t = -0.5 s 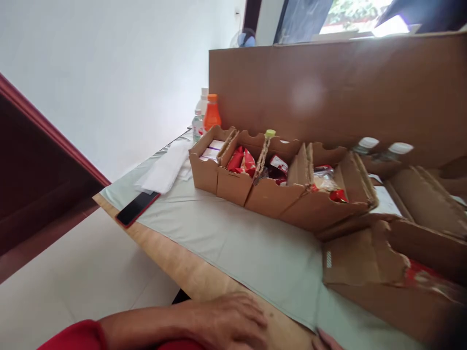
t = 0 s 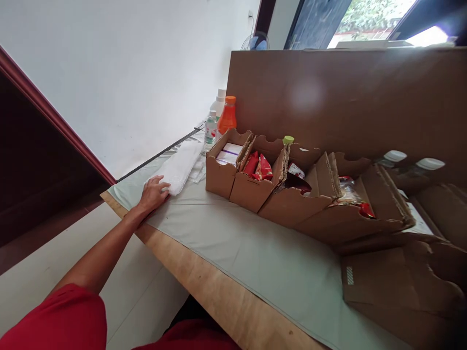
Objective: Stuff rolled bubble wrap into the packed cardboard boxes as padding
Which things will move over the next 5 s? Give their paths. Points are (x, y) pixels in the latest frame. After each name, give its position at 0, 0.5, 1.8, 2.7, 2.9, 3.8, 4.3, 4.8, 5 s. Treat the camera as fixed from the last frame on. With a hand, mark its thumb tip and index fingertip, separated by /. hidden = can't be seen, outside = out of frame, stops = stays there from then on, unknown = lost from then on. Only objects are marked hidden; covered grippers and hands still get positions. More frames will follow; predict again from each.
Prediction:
bubble wrap strip: (180, 167) (206, 193) (319, 332) outside outside (307, 298) (309, 317) (310, 326) (307, 323)
left hand: (169, 189)/(171, 184) (218, 219)/(223, 223) (255, 293)/(265, 274) (262, 253)/(266, 246) (293, 248)/(308, 232) (270, 309)/(280, 282) (270, 330)/(283, 316) (274, 339)/(288, 329) (273, 311)/(282, 299)

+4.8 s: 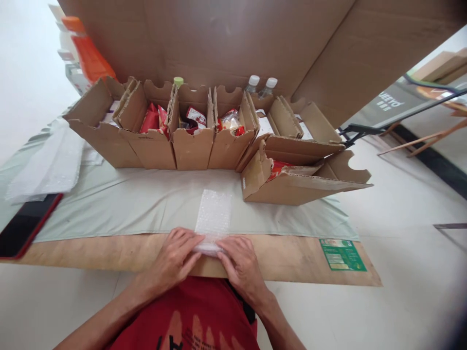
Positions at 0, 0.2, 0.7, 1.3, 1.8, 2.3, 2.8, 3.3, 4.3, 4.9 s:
cardboard box with red snack packets: (296, 177) (296, 177) (296, 177) (296, 177) (296, 177) (310, 180) (310, 180) (299, 179) (232, 200) (341, 218)
bubble wrap strip: (212, 226) (213, 225) (212, 234) (210, 245) (282, 252) (343, 166) (275, 181) (278, 178) (208, 210) (344, 233)
left hand: (198, 249)/(205, 237) (198, 232)/(203, 221) (197, 235)/(201, 223) (208, 247)/(212, 237) (260, 209)/(273, 187) (275, 188)/(282, 192) (274, 187)/(284, 190) (270, 198)/(258, 162) (208, 232)/(200, 201) (298, 291)/(324, 254)
right hand: (221, 249)/(215, 243) (223, 247)/(220, 236) (220, 251)/(218, 237) (217, 255)/(221, 229) (289, 244)/(287, 238) (366, 161)/(360, 160) (277, 181)/(269, 181) (343, 188)/(347, 176) (273, 217)/(284, 189) (438, 226)/(395, 197)

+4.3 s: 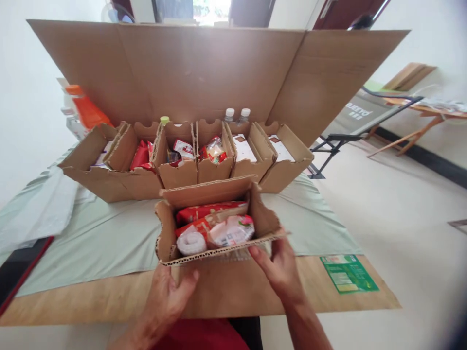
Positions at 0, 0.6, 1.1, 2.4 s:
cardboard box with red snack packets: (215, 228) (328, 234) (338, 215) (331, 156)
cardboard box with white carton: (283, 156) (283, 156) (283, 156) (287, 166)
bubble wrap strip: (191, 242) (332, 252) (343, 229) hidden
left hand: (194, 266)/(184, 233) (297, 326)/(315, 278) (240, 264)/(251, 254) (230, 270)/(245, 264)
right hand: (254, 244)/(264, 212) (411, 237)/(371, 209) (326, 244)/(330, 241) (293, 182)/(286, 183)

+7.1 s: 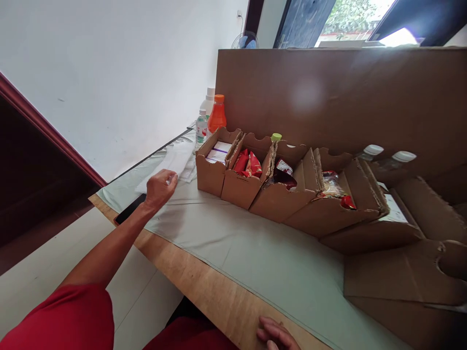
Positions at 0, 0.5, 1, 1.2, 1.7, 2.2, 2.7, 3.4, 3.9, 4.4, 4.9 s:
bubble wrap strip: (175, 163) (227, 247) (286, 292) (276, 288) (288, 297) (297, 330) (288, 325) (282, 280) (283, 296) (282, 303) (277, 310)
left hand: (175, 176)/(177, 178) (275, 299)/(285, 287) (260, 276)/(272, 272) (259, 280)/(268, 263) (238, 257)/(241, 242) (238, 238)/(239, 239) (242, 323)/(285, 326) (257, 296)/(267, 269) (256, 307)/(265, 294) (260, 313)/(272, 311) (264, 320)/(274, 307)

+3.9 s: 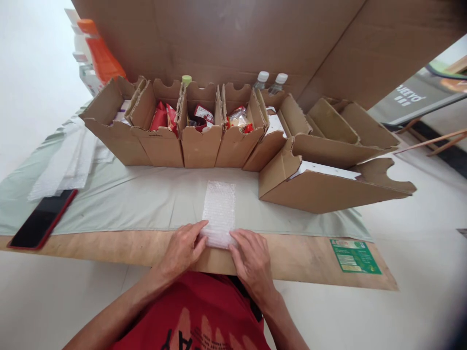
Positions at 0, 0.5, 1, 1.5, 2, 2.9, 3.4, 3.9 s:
bubble wrap strip: (219, 217) (219, 222) (216, 228) (214, 210) (231, 245) (317, 157) (305, 152) (303, 167)
left hand: (203, 235)/(208, 223) (205, 237)/(213, 231) (207, 240)/(213, 228) (197, 226)/(197, 218) (219, 252)/(226, 220) (232, 225)/(233, 222) (228, 229)/(231, 225) (234, 232)/(237, 228)
right hand: (234, 244)/(229, 236) (232, 243)/(227, 234) (228, 245)/(221, 236) (224, 220)/(220, 211) (230, 253)/(233, 222) (323, 151)/(326, 148) (305, 153)/(312, 152) (299, 168)/(297, 173)

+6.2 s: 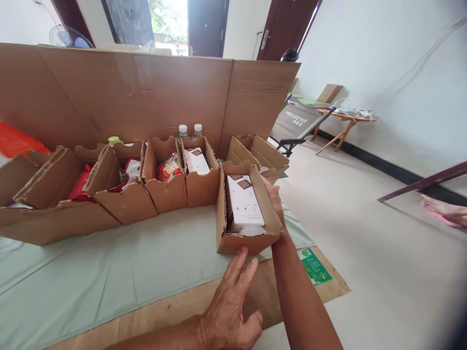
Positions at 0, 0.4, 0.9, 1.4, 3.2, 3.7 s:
cardboard box with white carton: hidden (251, 197) (235, 168) stops
left hand: (251, 319)/(256, 259) (259, 280)/(269, 238) (241, 226)/(250, 212) (231, 242)/(238, 226) (180, 273)/(178, 238) (7, 279)/(21, 259)

